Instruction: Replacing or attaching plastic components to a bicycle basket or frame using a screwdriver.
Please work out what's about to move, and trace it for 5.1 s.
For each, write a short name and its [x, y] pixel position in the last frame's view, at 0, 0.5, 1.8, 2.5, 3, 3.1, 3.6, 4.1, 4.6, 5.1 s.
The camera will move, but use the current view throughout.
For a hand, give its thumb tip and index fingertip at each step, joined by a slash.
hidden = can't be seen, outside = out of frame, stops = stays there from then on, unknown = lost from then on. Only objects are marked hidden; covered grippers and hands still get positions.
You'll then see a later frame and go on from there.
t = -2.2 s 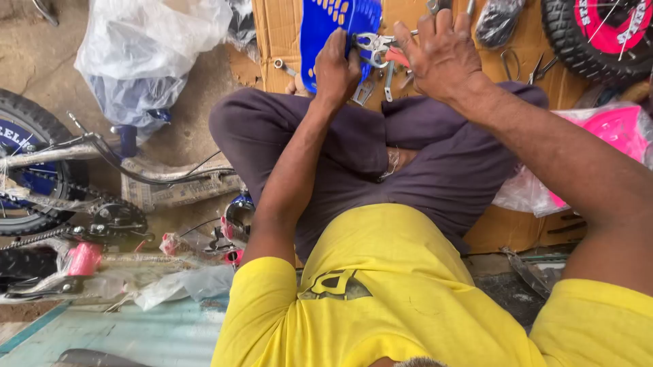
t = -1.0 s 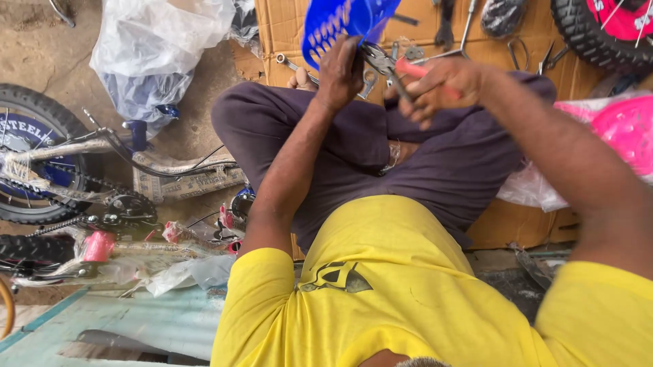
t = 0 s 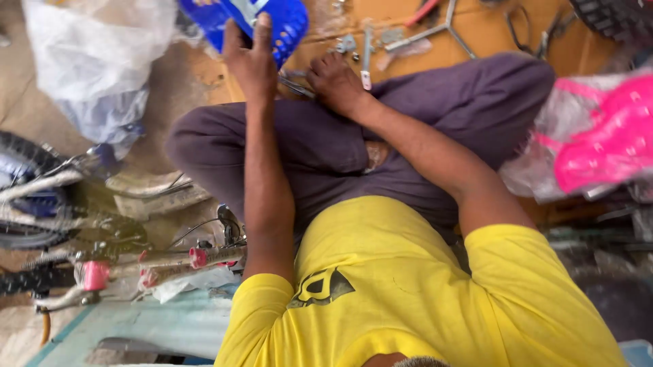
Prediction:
blue plastic bicycle basket: [245, 22] [252, 6] hidden [319, 96] [370, 79] [394, 70] [396, 81] [378, 90] [397, 81] [415, 61]
small silver wrench: hidden hidden [296, 116] [307, 107] [317, 99] [325, 108] hidden hidden hidden hidden
left hand: [265, 15]/[257, 20] [301, 55]/[288, 36] [293, 117]/[292, 101] [298, 99]/[297, 87] [314, 112]/[310, 95] [327, 117]/[322, 97] [328, 116]/[324, 100] [318, 116]/[316, 99] [315, 117]/[326, 108] [359, 163]/[368, 152]

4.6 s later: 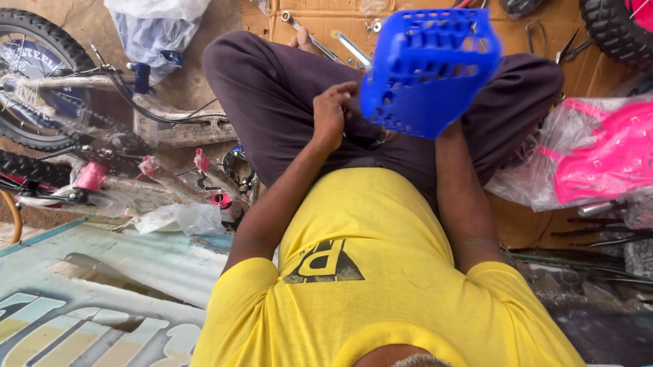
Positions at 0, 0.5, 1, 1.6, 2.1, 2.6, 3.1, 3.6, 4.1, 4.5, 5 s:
blue plastic bicycle basket: [431, 71] [453, 56] [447, 64] [468, 65] [453, 65] [447, 67] [429, 68] [432, 65] [428, 67] [392, 78] [402, 80]
small silver wrench: hidden hidden hidden [360, 135] [350, 124] [346, 90] [352, 73] hidden hidden hidden hidden
left hand: [339, 85]/[352, 80] [366, 147]/[377, 140] [349, 149]/[369, 150] [366, 121]/[371, 112] [351, 122]/[354, 104] [346, 92]/[345, 73] [357, 68]/[360, 52] [360, 74]/[365, 55] [363, 65]/[366, 53] [350, 46]/[372, 47] [365, 40]/[378, 62]
right hand: [413, 62]/[418, 53] [417, 55]/[426, 41] [430, 57]/[439, 42] [432, 67]/[442, 51] [430, 139]/[439, 123] [441, 183]/[449, 165] [448, 176]/[451, 157] [410, 69]/[410, 51] [433, 73]/[431, 60] [429, 93]/[435, 86] [554, 125]/[556, 118]

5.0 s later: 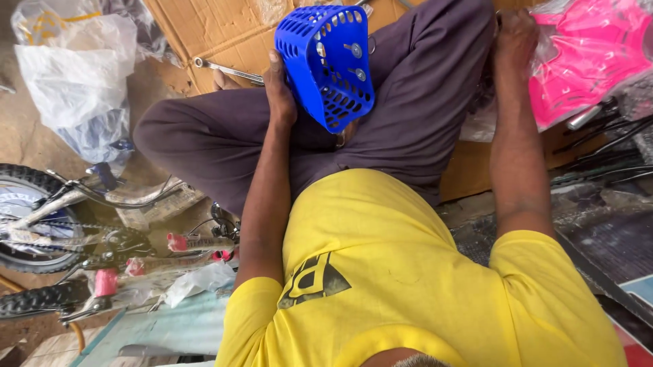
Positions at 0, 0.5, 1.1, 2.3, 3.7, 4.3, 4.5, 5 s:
blue plastic bicycle basket: [324, 66] [326, 61] [321, 60] [320, 65] [333, 73] [340, 71] [324, 68] [316, 70]
green-handled screwdriver: hidden [579, 35] [366, 75] [367, 64] [356, 75] [346, 76] [343, 77] [356, 76]
pink plastic part in clear bag: [584, 59] [557, 58] [524, 79] stops
left hand: [269, 52]/[295, 62] [271, 51]/[297, 60] [270, 55]/[295, 58] [269, 61]/[291, 67] [290, 54]/[306, 64] [290, 60]/[305, 61] [280, 61]/[294, 66] [267, 62]/[290, 57]
right hand: [504, 21]/[502, 13] [595, 30]/[581, 25] [381, 102]/[380, 82] [375, 74]/[373, 70] [370, 83]/[370, 78] [354, 89]/[360, 77] [355, 86]/[354, 79] [365, 83]/[372, 83]

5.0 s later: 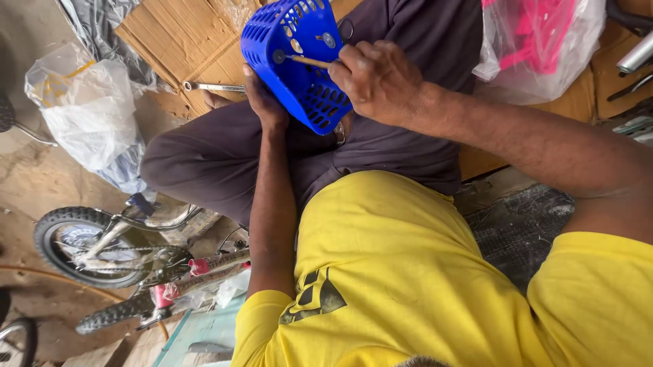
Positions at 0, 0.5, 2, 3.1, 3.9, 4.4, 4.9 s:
blue plastic bicycle basket: [296, 63] [296, 64] [296, 58] [299, 64] [295, 55] [338, 85] [328, 85]
green-handled screwdriver: [324, 65] [325, 67] [318, 71] [323, 65] [319, 66] [342, 136] [354, 103]
left hand: [242, 69]/[267, 56] [243, 70]/[267, 56] [246, 67]/[268, 49] [247, 72]/[270, 58] [247, 71]/[269, 69] [280, 75]/[301, 74] [274, 76]/[297, 77]
right hand: [335, 71]/[344, 68] [339, 68]/[348, 67] [341, 90]/[337, 70] [342, 82]/[340, 67] [328, 79]/[329, 66] [360, 151]/[341, 124] [374, 119]/[370, 105]

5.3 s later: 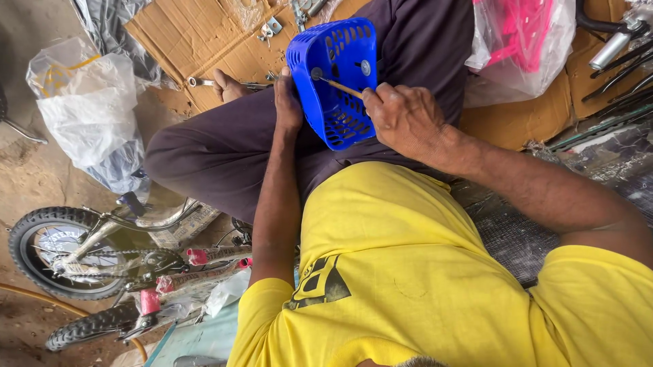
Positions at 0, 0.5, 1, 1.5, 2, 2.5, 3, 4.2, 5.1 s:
blue plastic bicycle basket: [335, 82] [334, 81] [336, 77] [335, 74] [333, 74] [330, 74] [332, 76] [348, 75] [337, 67]
green-handled screwdriver: [355, 93] [355, 91] [350, 85] [348, 82] [345, 81] [335, 81] [337, 78] [362, 79] [336, 73]
left hand: [282, 69]/[306, 80] [280, 69]/[307, 79] [283, 69]/[306, 81] [285, 65]/[310, 70] [281, 67]/[306, 71] [282, 66]/[311, 73] [283, 64]/[311, 72] [298, 73]/[307, 70] [296, 71]/[301, 60]
right hand: [369, 105]/[370, 89] [371, 103]/[373, 91] [364, 100]/[369, 84] [366, 92]/[373, 84] [364, 93]/[370, 81] [358, 94]/[366, 85] [364, 91]/[371, 82] [355, 91]/[358, 86] [346, 101]/[356, 95]

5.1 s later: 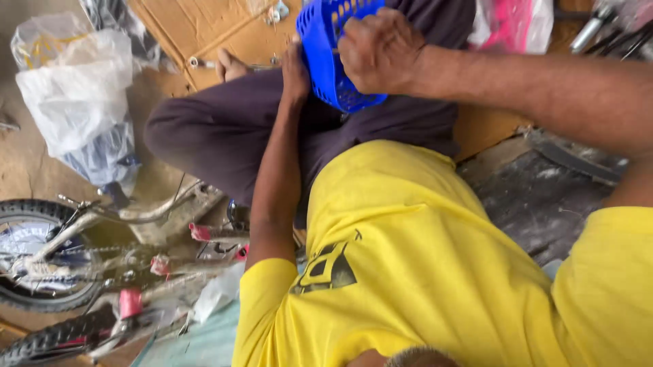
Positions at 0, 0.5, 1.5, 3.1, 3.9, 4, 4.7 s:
blue plastic bicycle basket: [337, 53] [344, 59] [327, 61] [346, 40] outside outside outside
green-handled screwdriver: [338, 51] [349, 60] [339, 53] outside [300, 20] stops
left hand: [298, 55]/[302, 47] [295, 46]/[311, 60] [284, 48]/[305, 49] [293, 46]/[314, 60] [278, 41]/[289, 46] [278, 43]/[285, 47] [275, 36]/[279, 36]
right hand: [350, 67]/[359, 61] [365, 74]/[365, 62] [360, 66]/[369, 57] outside outside unknown

